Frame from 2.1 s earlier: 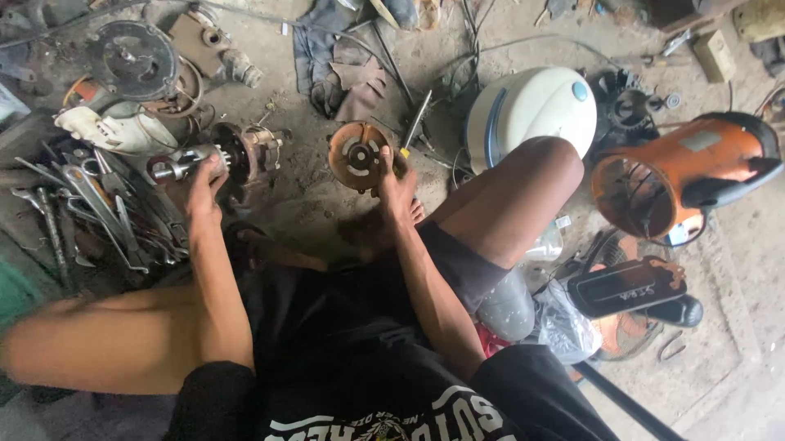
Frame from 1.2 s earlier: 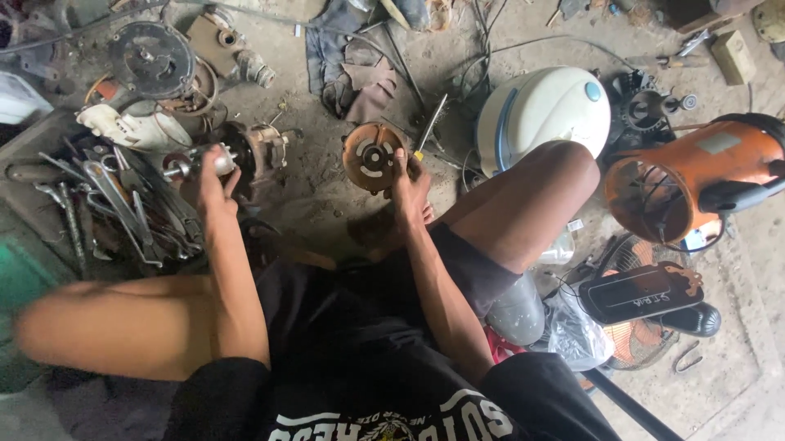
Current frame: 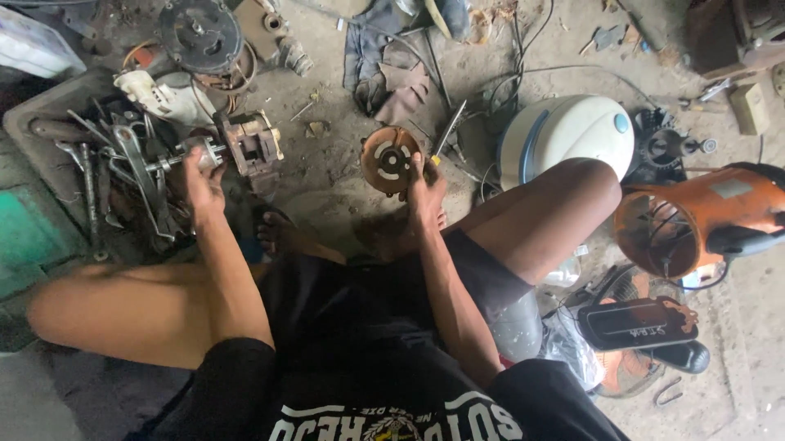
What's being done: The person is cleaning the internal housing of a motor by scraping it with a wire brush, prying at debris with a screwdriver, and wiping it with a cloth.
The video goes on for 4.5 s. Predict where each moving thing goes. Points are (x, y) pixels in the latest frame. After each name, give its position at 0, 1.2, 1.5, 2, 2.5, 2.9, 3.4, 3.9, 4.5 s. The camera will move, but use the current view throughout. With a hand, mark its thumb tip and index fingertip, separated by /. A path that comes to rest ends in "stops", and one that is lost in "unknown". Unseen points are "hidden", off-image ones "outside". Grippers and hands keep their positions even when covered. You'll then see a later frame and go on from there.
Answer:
orange round motor end cover: (391, 160) (395, 153) (390, 151) (382, 164) (341, 171) (294, 158) (288, 143) (278, 137) (286, 134)
wire brush with yellow handle: (446, 137) (450, 132) (444, 133) (432, 131) (374, 115) (331, 151) (291, 176) (288, 178) (285, 169)
metal motor rotor with dark end housing: (227, 152) (278, 142) (286, 137) (297, 137) (277, 127) stops
left hand: (198, 144)/(199, 148) (288, 136)/(269, 126) (304, 137)/(283, 131) (311, 148)/(279, 114) (314, 155)/(333, 152) (235, 145)/(277, 135) (237, 140)/(261, 133) (230, 129)/(254, 127) (250, 131)/(266, 135)
right hand: (416, 154)/(408, 166) (418, 146)/(410, 160) (413, 146)/(407, 159) (406, 154)/(398, 169) (373, 154)/(362, 164) (348, 201)/(347, 184) (330, 222)/(317, 197) (318, 217)/(309, 197) (312, 214)/(300, 184)

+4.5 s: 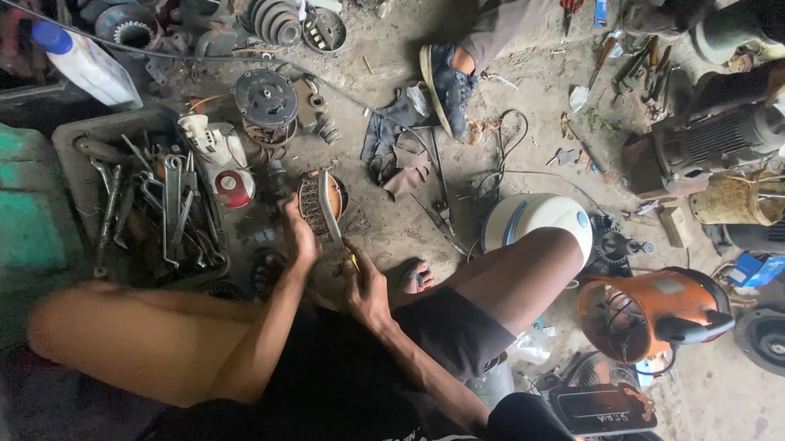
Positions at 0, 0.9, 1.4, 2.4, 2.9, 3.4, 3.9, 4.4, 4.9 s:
orange round motor end cover: (319, 202) (302, 189) (313, 163) (320, 131) (316, 166) (318, 156) (322, 182) (338, 183) (331, 183)
wire brush with yellow handle: (334, 227) (368, 165) (368, 114) (384, 100) (406, 120) (391, 126) (374, 162) (387, 163) (385, 166)
left hand: (290, 196)/(302, 201) (253, 142)/(297, 157) (247, 93)/(318, 113) (217, 46)/(267, 69) (239, 89)/(302, 118) (239, 58)/(299, 85) (281, 74)/(274, 106) (286, 99)/(304, 111) (283, 80)/(272, 102)
right hand: (349, 266)/(343, 240) (401, 175)/(401, 156) (398, 102)/(424, 83) (421, 118)/(454, 108) (429, 137)/(462, 133) (431, 143)/(466, 134) (402, 168)/(436, 166) (413, 173)/(450, 174) (410, 171)/(449, 178)

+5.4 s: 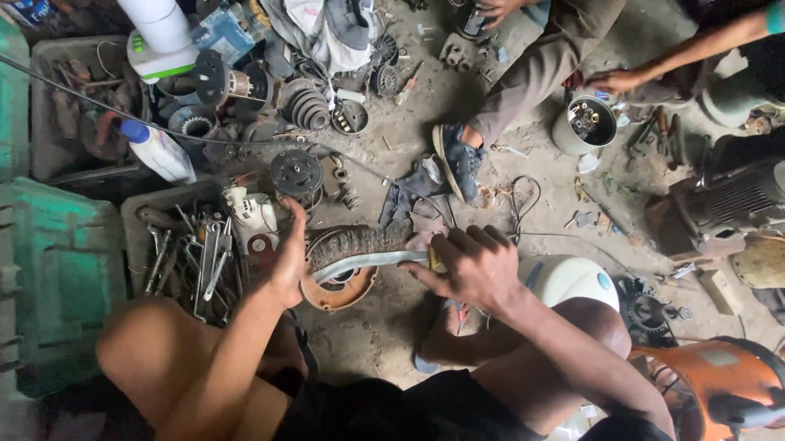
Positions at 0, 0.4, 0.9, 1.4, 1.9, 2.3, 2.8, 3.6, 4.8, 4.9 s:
orange round motor end cover: (337, 271) (339, 266) (338, 265) (333, 265) (330, 264) (343, 281) (346, 291) (337, 265) (342, 263) (351, 269)
wire brush with yellow handle: (383, 255) (383, 244) (387, 242) (393, 244) (405, 238) (397, 257) (394, 268) (404, 241) (399, 244) (397, 251)
left hand: (286, 192)/(291, 208) (291, 196)/(295, 210) (277, 184)/(312, 204) (282, 188)/(297, 202) (296, 173)/(286, 207) (303, 213)/(358, 226) (316, 212)/(322, 222) (283, 206)/(309, 214) (281, 212)/(331, 213) (294, 213)/(333, 219)
right hand: (406, 262)/(445, 261) (410, 256)/(452, 256) (414, 256)/(454, 259) (417, 255)/(458, 255) (440, 252)/(475, 252) (417, 260)/(455, 251) (412, 269)/(436, 248) (431, 250)/(467, 249) (426, 265)/(465, 265) (421, 264)/(461, 259)

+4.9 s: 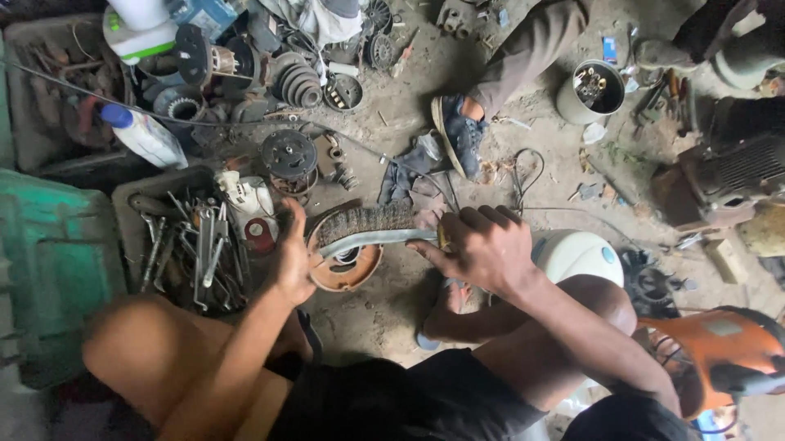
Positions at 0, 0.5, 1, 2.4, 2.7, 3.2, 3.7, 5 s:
orange round motor end cover: (343, 251) (334, 251) (326, 250) (332, 264) (322, 263) (332, 269) (334, 278) (327, 267)
wire brush with yellow handle: (390, 233) (385, 230) (402, 226) (366, 242) (386, 232) (380, 237) (375, 248) (393, 236)
left hand: (280, 195)/(323, 199) (267, 189)/(305, 201) (256, 197)/(284, 201) (267, 182)/(295, 200) (254, 190)/(278, 198) (272, 202)/(283, 214) (290, 209)/(297, 224) (264, 195)/(278, 208)
right hand: (416, 245)/(457, 239) (412, 246)/(452, 244) (429, 238)/(466, 236) (397, 249)/(445, 245) (429, 243)/(469, 236) (405, 244)/(445, 236) (395, 255)/(440, 244) (424, 245)/(465, 242)

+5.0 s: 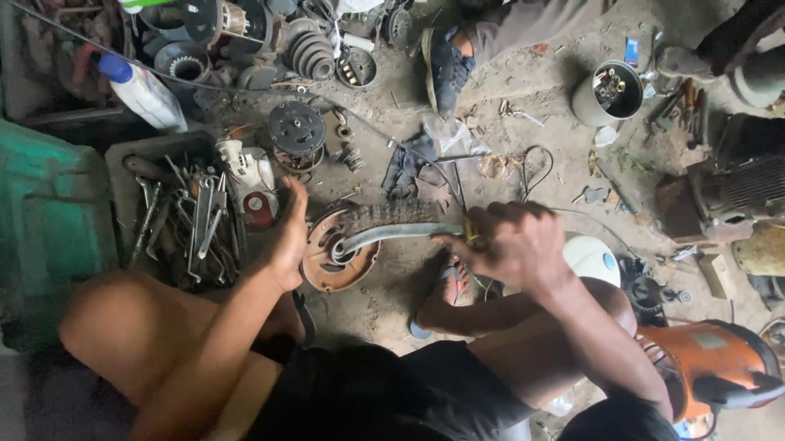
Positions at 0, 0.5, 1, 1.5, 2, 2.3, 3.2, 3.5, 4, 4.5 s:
orange round motor end cover: (339, 251) (338, 253) (338, 251) (348, 265) (345, 233) (345, 211) (317, 203) (325, 209) (333, 199) (350, 204)
wire brush with yellow handle: (415, 227) (418, 224) (428, 226) (424, 229) (449, 196) (488, 265) (442, 261) (459, 286) stops
dirty brown, grey and orange cloth: (417, 174) (417, 174) (417, 174) (417, 174) (417, 174) (417, 174) (417, 174) (441, 193) (455, 198) (490, 251)
left hand: (280, 172)/(290, 185) (279, 166)/(291, 183) (276, 167)/(288, 185) (300, 185)/(310, 198) (288, 162)/(343, 186) (320, 172)/(336, 177) (291, 179)/(300, 180) (294, 181)/(303, 179) (259, 170)/(318, 162) (279, 169)/(340, 157)
right hand: (443, 237)/(485, 238) (447, 236)/(492, 233) (453, 240)/(497, 234) (439, 234)/(481, 221) (451, 197)/(482, 205) (424, 225)/(435, 222) (429, 256)/(438, 245) (424, 211)/(451, 196) (457, 193)/(458, 187) (469, 164)/(466, 171)

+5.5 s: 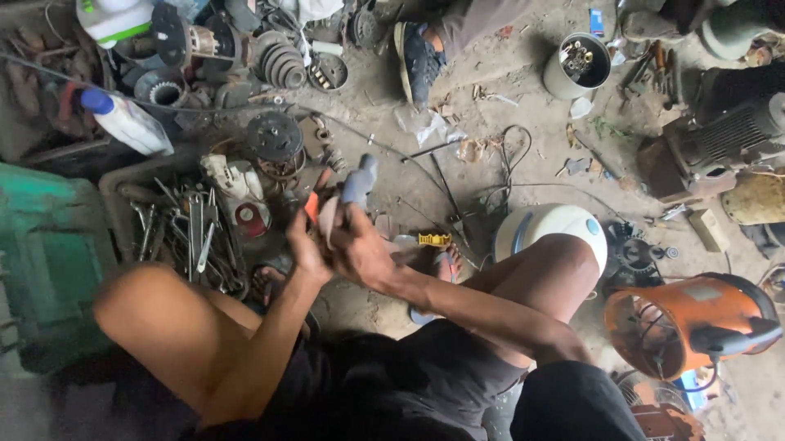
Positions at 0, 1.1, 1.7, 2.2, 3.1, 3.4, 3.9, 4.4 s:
orange round motor end cover: (321, 230) (315, 237) (313, 237) (326, 236) (289, 225) (284, 226) (324, 243) (315, 230)
dirty brown, grey and orange cloth: (346, 203) (321, 200) (346, 219) (287, 205) (150, 208) hidden (284, 190) (254, 193)
left hand: (298, 183)/(326, 186) (302, 201)/(323, 186) (290, 210)/(320, 186) (308, 204)/(331, 183) (246, 192)/(284, 161) (235, 199)/(285, 162) (303, 212)/(329, 207) (281, 196)/(324, 185)
right hand: (332, 242)/(336, 237) (325, 236)/(322, 225) (332, 274)/(325, 275) (339, 247)/(316, 231) (366, 234)/(336, 233) (402, 204)/(382, 206) (344, 241)/(330, 237) (369, 229)/(343, 218)

